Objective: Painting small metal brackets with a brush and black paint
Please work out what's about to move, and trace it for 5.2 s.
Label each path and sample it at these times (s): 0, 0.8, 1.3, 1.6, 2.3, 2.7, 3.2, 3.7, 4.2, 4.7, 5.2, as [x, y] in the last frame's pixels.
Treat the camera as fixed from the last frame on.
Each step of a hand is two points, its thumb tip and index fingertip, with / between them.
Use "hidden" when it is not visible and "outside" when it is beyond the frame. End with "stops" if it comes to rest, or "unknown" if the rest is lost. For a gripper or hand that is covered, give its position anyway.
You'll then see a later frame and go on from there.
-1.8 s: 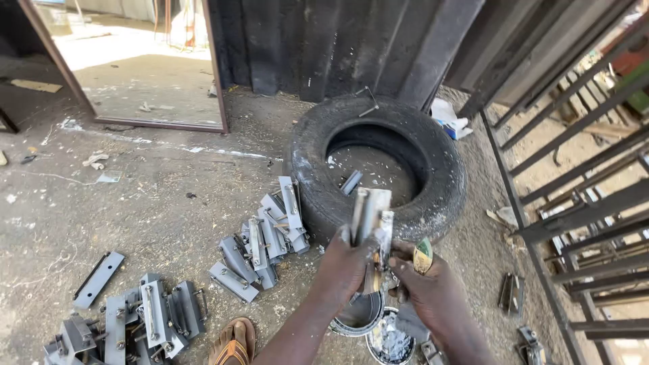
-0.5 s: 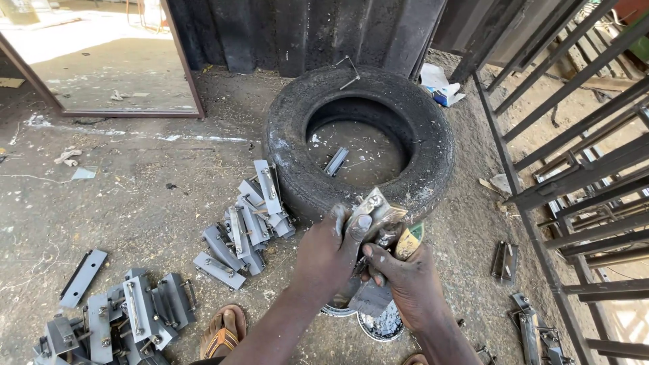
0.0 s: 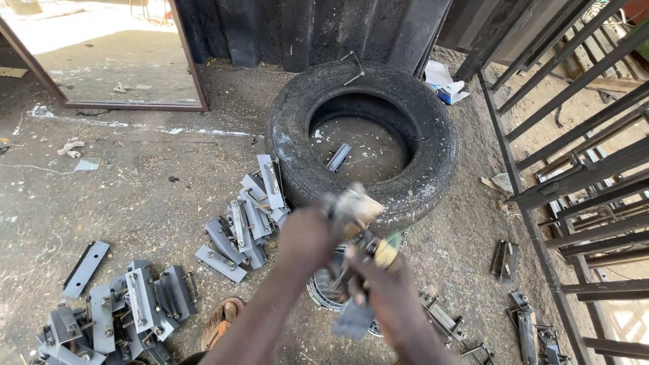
paintbrush with green-tipped wooden handle: [371, 282] [390, 250] [316, 335] [298, 338] [384, 252] [397, 251] [378, 250] [369, 233] [365, 258] [337, 262] [340, 262]
metal angle bracket with holes: [353, 213] [370, 220] [255, 186] [271, 199] [368, 215] [374, 220] [342, 206] [283, 153] [283, 172] [281, 185] [277, 183]
square steel U-bolt: [352, 253] [350, 256] [296, 321] [300, 356] [314, 342] stops
left hand: [339, 222]/[333, 227] [357, 240]/[360, 232] [239, 180]/[251, 176] [257, 189]/[263, 187] [340, 198]/[359, 216] [349, 232]/[353, 240] [305, 212]/[320, 213] [260, 170]/[260, 177] [271, 188]/[272, 192] [269, 195]/[272, 196] [261, 186]/[264, 191]
right hand: [349, 251]/[348, 260] [364, 248]/[369, 242] [304, 351]/[302, 311] [283, 342]/[290, 342] [381, 219]/[387, 221] [395, 215]/[394, 212] [386, 215]/[370, 223] [379, 230]/[368, 226] [360, 259]/[362, 266] [330, 266]/[331, 279] [330, 269]/[332, 282]

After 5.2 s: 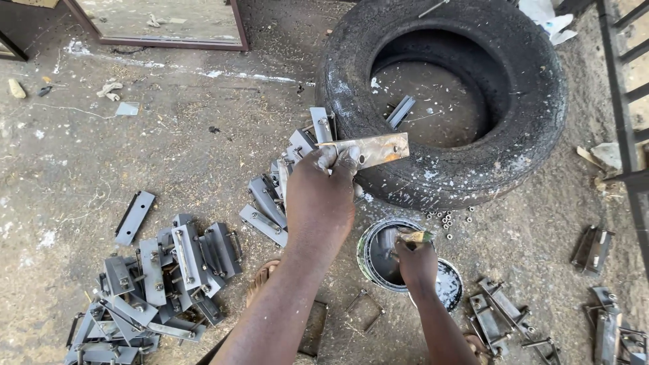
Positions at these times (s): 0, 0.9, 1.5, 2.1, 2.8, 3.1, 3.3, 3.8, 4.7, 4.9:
paintbrush with green-tipped wooden handle: [408, 238] [513, 224] [568, 206] [563, 205] [590, 217] [631, 214] outside [617, 211] [631, 204] [591, 208]
metal angle bracket with holes: [365, 152] [392, 140] [450, 190] [454, 192] [468, 187] [479, 188] [482, 186] [492, 190] [489, 196] [473, 194]
left hand: [346, 156]/[345, 161] [364, 151]/[375, 152] [410, 207]/[409, 200] [442, 181]/[440, 178] [425, 184]/[426, 177] [434, 183]/[443, 181] [437, 183]/[442, 183] [457, 206]/[457, 195] [466, 198]/[452, 177] [442, 203]/[428, 188]
right hand: [395, 246]/[397, 259] [508, 223]/[504, 219] [569, 212]/[568, 201] [558, 208]/[557, 189] [565, 217]/[568, 193] [616, 217]/[618, 192] [642, 208]/[647, 189] [602, 210]/[624, 188] [607, 209]/[609, 186] [581, 211]/[581, 190]

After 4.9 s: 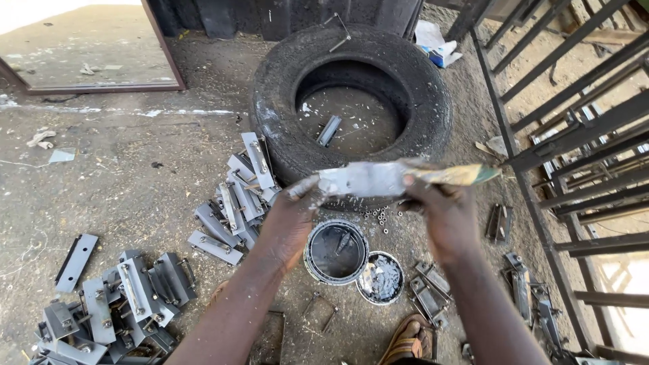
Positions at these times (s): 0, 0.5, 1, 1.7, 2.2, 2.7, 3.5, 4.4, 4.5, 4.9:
paintbrush with green-tipped wooden handle: [418, 177] [458, 165] [441, 170] [415, 176] [436, 178] [443, 183] [452, 180] [413, 183] [421, 174] [430, 197]
metal angle bracket with holes: [350, 181] [362, 180] [382, 199] [373, 205] [364, 190] [362, 193] [351, 184] [375, 213] stops
left hand: [323, 190]/[322, 183] [327, 198]/[326, 184] [334, 202]/[340, 191] [334, 195]/[341, 182] [319, 200]/[327, 183] [312, 208]/[318, 188] [301, 190]/[301, 172] [341, 218]/[344, 208] [346, 217]/[349, 205] [339, 222]/[347, 211]
right hand: [411, 180]/[411, 166] [447, 161]/[447, 163] [435, 174]/[437, 176] [406, 178]/[405, 174] [418, 187]/[426, 180] [433, 188]/[437, 185] [448, 180]/[447, 178] [395, 188]/[389, 178] [408, 176]/[402, 165] [424, 200]/[416, 187]

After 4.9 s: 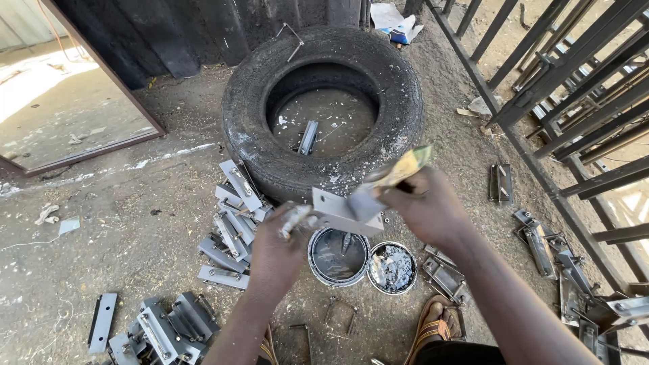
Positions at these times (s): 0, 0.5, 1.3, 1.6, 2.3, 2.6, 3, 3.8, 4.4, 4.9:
paintbrush with green-tipped wooden handle: [387, 182] [398, 184] [398, 175] [391, 179] [397, 167] [414, 162] [408, 161] [369, 169] [377, 152] [335, 162]
metal angle bracket with holes: [345, 213] [347, 216] [343, 239] [346, 245] [340, 217] [308, 189] [284, 176] [315, 189] [306, 176] [308, 183]
left hand: [308, 229]/[315, 216] [307, 229]/[313, 216] [323, 242]/[329, 241] [326, 249]/[332, 244] [307, 230]/[316, 219] [263, 203]/[269, 191] [237, 203]/[242, 192] [291, 205]/[290, 191] [272, 194]/[267, 184] [280, 196]/[284, 184]
right hand: [380, 187]/[374, 176] [400, 194]/[393, 179] [389, 183]/[381, 174] [385, 186]/[379, 178] [388, 167]/[385, 165] [404, 169]/[405, 159] [397, 168]/[398, 150] [362, 170]/[363, 171] [374, 157]/[371, 145] [325, 170]/[330, 168]

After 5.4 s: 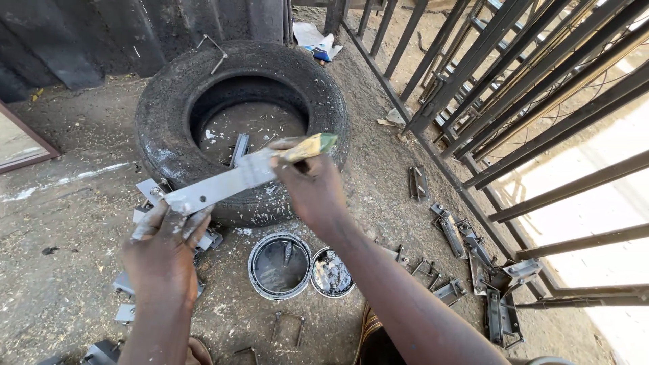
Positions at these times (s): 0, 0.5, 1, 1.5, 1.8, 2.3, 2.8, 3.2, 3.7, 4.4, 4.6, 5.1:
paintbrush with green-tipped wooden handle: [286, 158] [340, 141] [278, 191] [243, 225] [252, 219] [316, 190] [283, 246] [279, 250] [296, 244] [289, 192] [296, 188] [290, 192]
metal angle bracket with holes: [215, 190] [228, 188] [222, 194] [227, 212] [225, 220] [207, 231] [200, 218] [192, 213] [210, 207] [248, 195] [245, 193] [242, 194]
left hand: [180, 211]/[176, 206] [180, 205]/[180, 199] [177, 209]/[166, 202] [203, 217]/[195, 211] [223, 236]/[216, 224] [191, 238]/[194, 246] [185, 229]/[195, 235] [170, 226]/[181, 227] [185, 237]/[189, 234] [221, 227]/[218, 228] [217, 226]/[215, 224] [211, 222]/[209, 219]
right hand: [276, 163]/[272, 150] [329, 140]/[327, 146] [276, 197]/[278, 187] [255, 219]/[256, 216] [269, 217]/[265, 211] [297, 188]/[310, 202] [277, 253]/[288, 257] [271, 259]/[282, 265] [291, 248]/[298, 255] [282, 193]/[286, 196] [288, 189]/[291, 194] [287, 196]/[284, 195]

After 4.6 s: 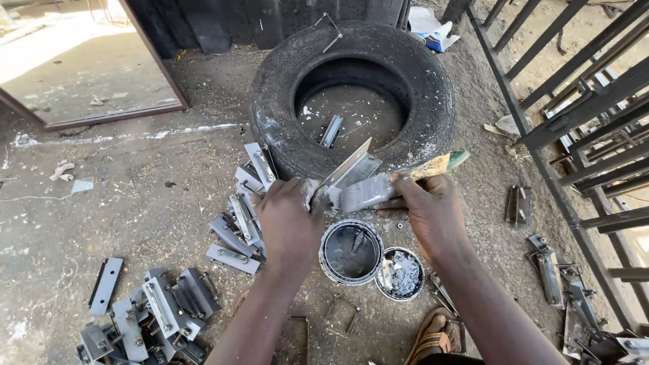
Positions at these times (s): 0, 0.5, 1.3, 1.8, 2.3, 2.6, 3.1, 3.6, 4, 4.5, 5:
paintbrush with green-tipped wooden handle: [401, 180] [394, 183] [416, 162] [450, 153] [388, 202] [456, 166] [466, 173] [474, 177] [402, 203] [386, 221] [373, 220]
metal angle bracket with holes: [347, 174] [345, 175] [363, 184] [358, 184] [356, 186] [366, 195] [368, 192] [376, 194] [365, 195] [354, 204] [350, 204]
left hand: [315, 199]/[313, 198] [311, 195]/[310, 191] [324, 197]/[324, 188] [316, 200]/[310, 183] [316, 202]/[315, 192] [328, 203]/[323, 191] [330, 201]/[321, 190] [336, 201]/[335, 193] [330, 205]/[326, 192] [318, 221]/[323, 222] [330, 221]/[325, 210]
right hand: [393, 179]/[393, 185] [390, 187]/[386, 185] [416, 165]/[410, 164] [445, 162]/[442, 155] [380, 217]/[376, 205] [451, 170]/[447, 164] [465, 174]/[461, 173] [472, 176]/[475, 180] [405, 204]/[394, 189] [382, 229]/[373, 221] [371, 240]/[370, 219]

